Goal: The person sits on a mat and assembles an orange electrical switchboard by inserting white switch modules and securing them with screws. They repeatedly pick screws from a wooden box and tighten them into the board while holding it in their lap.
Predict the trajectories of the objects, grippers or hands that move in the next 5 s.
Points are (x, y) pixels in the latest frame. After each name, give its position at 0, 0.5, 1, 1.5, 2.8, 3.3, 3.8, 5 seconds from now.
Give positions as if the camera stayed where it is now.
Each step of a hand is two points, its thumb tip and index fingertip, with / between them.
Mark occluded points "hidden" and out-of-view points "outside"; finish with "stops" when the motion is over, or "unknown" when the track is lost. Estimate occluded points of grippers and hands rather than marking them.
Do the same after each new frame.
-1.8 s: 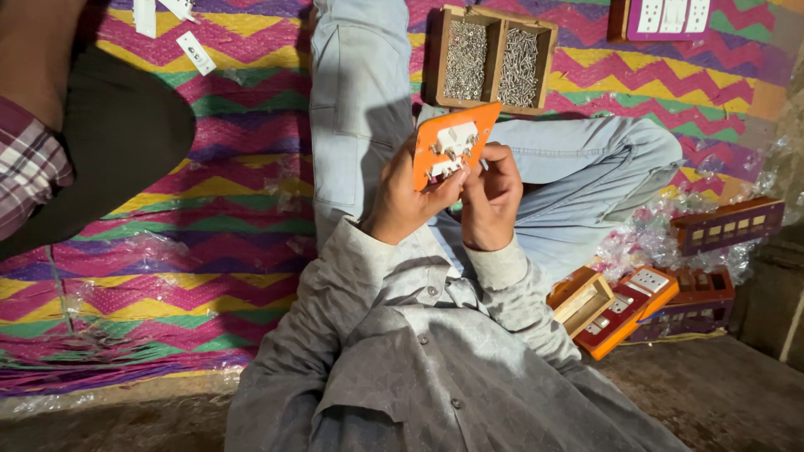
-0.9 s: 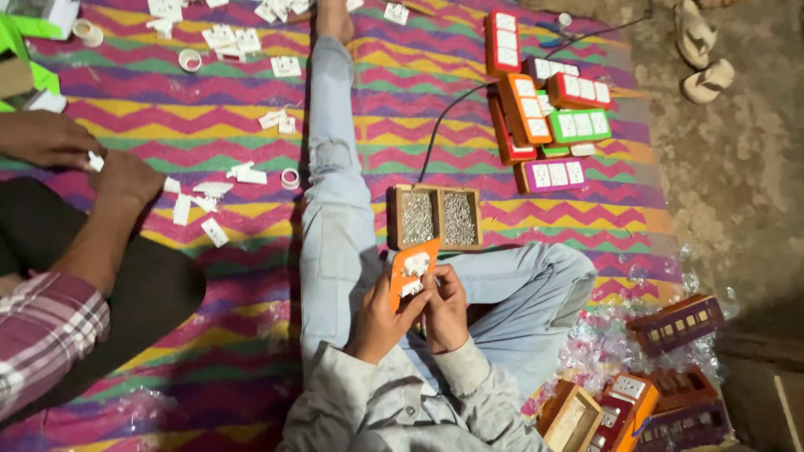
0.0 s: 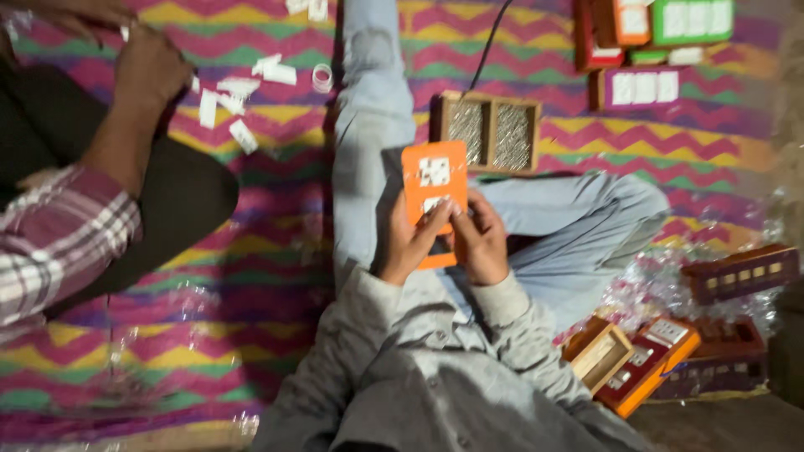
orange switchboard plate: (435, 203) (450, 195) (468, 186) (473, 181) (464, 195) (460, 204) (466, 222) (463, 239)
left hand: (445, 205)/(438, 185) (454, 196)/(449, 180) (474, 193)/(462, 175) (485, 194)/(469, 167) (474, 211)/(454, 176) (469, 221)/(458, 190) (460, 229)/(465, 197) (462, 248)/(461, 215)
right hand: (455, 206)/(449, 191) (473, 200)/(463, 186) (483, 193)/(477, 175) (493, 196)/(499, 178) (489, 213)/(496, 199) (507, 217)/(497, 206) (489, 230)/(485, 216) (481, 245)/(480, 238)

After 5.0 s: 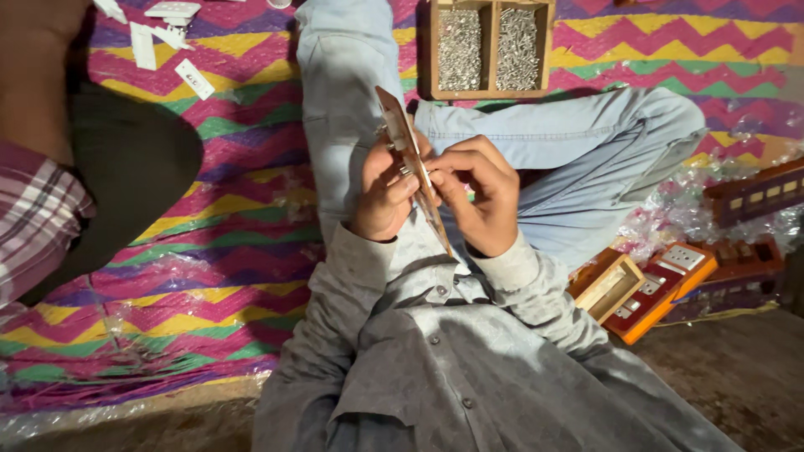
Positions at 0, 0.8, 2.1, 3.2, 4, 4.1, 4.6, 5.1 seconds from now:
orange switchboard plate: (415, 166) (416, 138) (363, 175) (387, 175) (401, 140) (412, 141) (432, 131) (429, 130)
left hand: (414, 178)/(415, 134) (429, 153)/(412, 111) (344, 183)/(382, 143) (387, 206)/(412, 139) (445, 162)/(411, 117) (447, 154)/(407, 105) (446, 145)/(422, 115) (449, 144)/(420, 121)
right hand: (435, 173)/(433, 164) (512, 74)/(512, 57) (371, 203)/(371, 194) (390, 179)/(403, 170) (449, 189)/(429, 146) (436, 182)/(437, 141) (459, 164)/(455, 128) (455, 160)/(439, 131)

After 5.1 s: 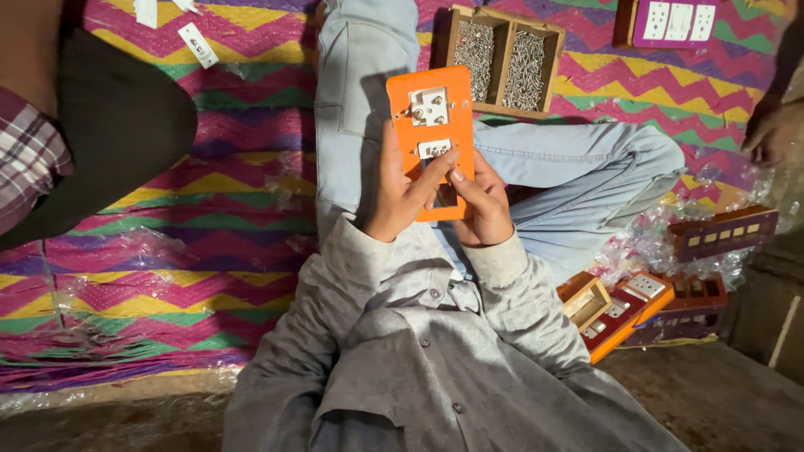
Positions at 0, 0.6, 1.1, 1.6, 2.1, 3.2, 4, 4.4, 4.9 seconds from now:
orange switchboard plate: (432, 142) (432, 141) (428, 141) (409, 152) (406, 166) (398, 165) (427, 136) (414, 136) (409, 142)
left hand: (451, 159)/(425, 132) (443, 151)/(425, 122) (448, 147)/(429, 105) (408, 149)/(403, 119) (388, 183)/(402, 109) (381, 182)/(405, 119) (407, 135)/(440, 127) (388, 141)/(446, 127) (370, 144)/(425, 119)
right hand: (454, 175)/(441, 144) (449, 177)/(447, 138) (446, 172)/(447, 134) (438, 172)/(423, 149) (428, 201)/(429, 176) (416, 201)/(414, 181) (455, 155)/(442, 145) (451, 150)/(440, 147) (473, 91)/(470, 78)

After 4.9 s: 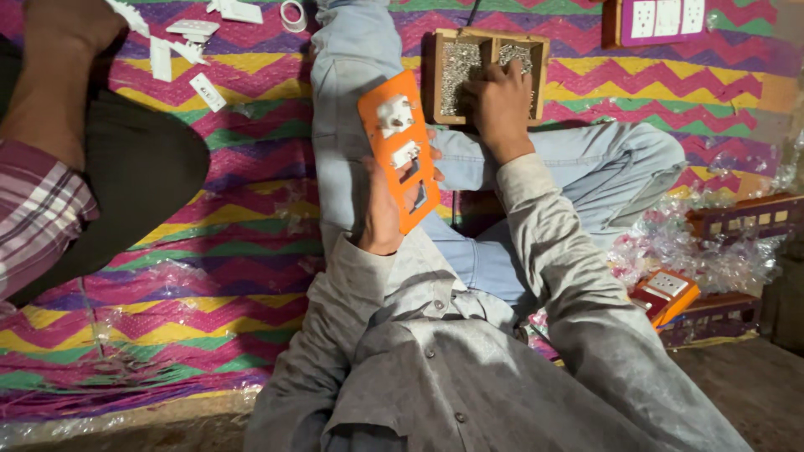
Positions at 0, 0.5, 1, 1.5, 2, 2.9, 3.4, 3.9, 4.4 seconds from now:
orange switchboard plate: (401, 151) (401, 152) (403, 152) (401, 151) (400, 150) (399, 152) (396, 154) (397, 152) (460, 149)
left hand: (360, 156)/(415, 126) (363, 147)/(415, 126) (363, 147)/(415, 123) (371, 143)/(414, 122) (362, 145)/(412, 129) (358, 148)/(416, 131) (354, 145)/(412, 131) (352, 150)/(415, 131) (403, 177)/(404, 130)
right hand: (469, 94)/(464, 83) (468, 100)/(471, 90) (468, 97)/(473, 90) (473, 105)/(480, 93) (430, 152)/(428, 137) (422, 178)/(441, 137) (412, 180)/(419, 153) (415, 175)/(433, 159) (482, 161)/(477, 131)

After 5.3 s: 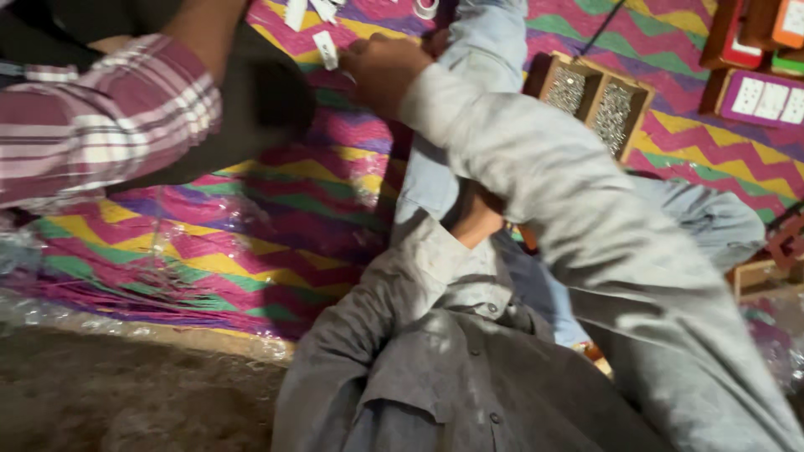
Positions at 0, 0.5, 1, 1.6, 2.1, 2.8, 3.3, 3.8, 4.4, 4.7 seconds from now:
orange switchboard plate: (528, 236) (530, 159) (524, 164) (533, 159) (529, 166) (536, 166) stops
white switch module: (327, 50) (439, 70) (618, 102) (603, 185) (571, 175) (538, 177) stops
left hand: (531, 179)/(525, 153) (497, 197)/(492, 175) (528, 170)/(526, 151) (518, 162)/(518, 139) (515, 169)/(511, 161) (542, 176)/(533, 144) (542, 183)/(536, 155) (545, 183)/(539, 157) (555, 184)/(550, 164) (555, 185)/(545, 163)
right hand: (354, 90)/(345, 65) (330, 53)/(309, 19) (593, 130)/(638, 60) (603, 204)/(640, 154) (567, 189)/(605, 159) (639, 164)/(655, 139) (616, 133)/(615, 127) (638, 139)/(642, 129) (571, 182)/(575, 171) (570, 180)/(585, 170)

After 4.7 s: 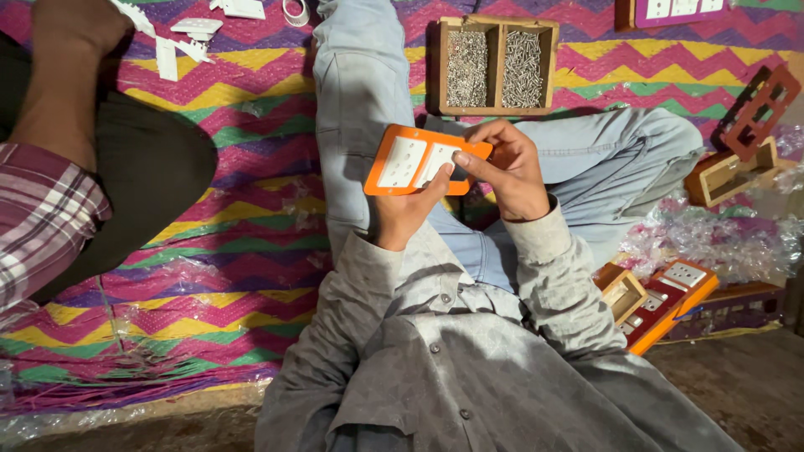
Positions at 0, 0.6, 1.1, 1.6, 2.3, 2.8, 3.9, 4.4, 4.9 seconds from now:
orange switchboard plate: (427, 161) (425, 159) (423, 157) (465, 140) (426, 151) (401, 119) (413, 122) stops
white switch module: (443, 162) (441, 160) (440, 160) (475, 144) (434, 127) (403, 115) (415, 119) stops
left hand: (448, 169)/(432, 150) (445, 167)/(435, 151) (444, 167)/(429, 146) (469, 202)/(463, 194) (441, 171)/(428, 113) (371, 129)/(416, 107) (378, 127)/(424, 110) (381, 127)/(426, 114) (375, 126)/(421, 109)
right hand: (461, 159)/(473, 145) (459, 159)/(477, 136) (456, 156)/(478, 144) (523, 125)/(514, 132) (535, 77)/(511, 87) (468, 92)/(464, 86) (443, 126)/(444, 111) (438, 127)/(444, 114) (436, 129)/(431, 104)

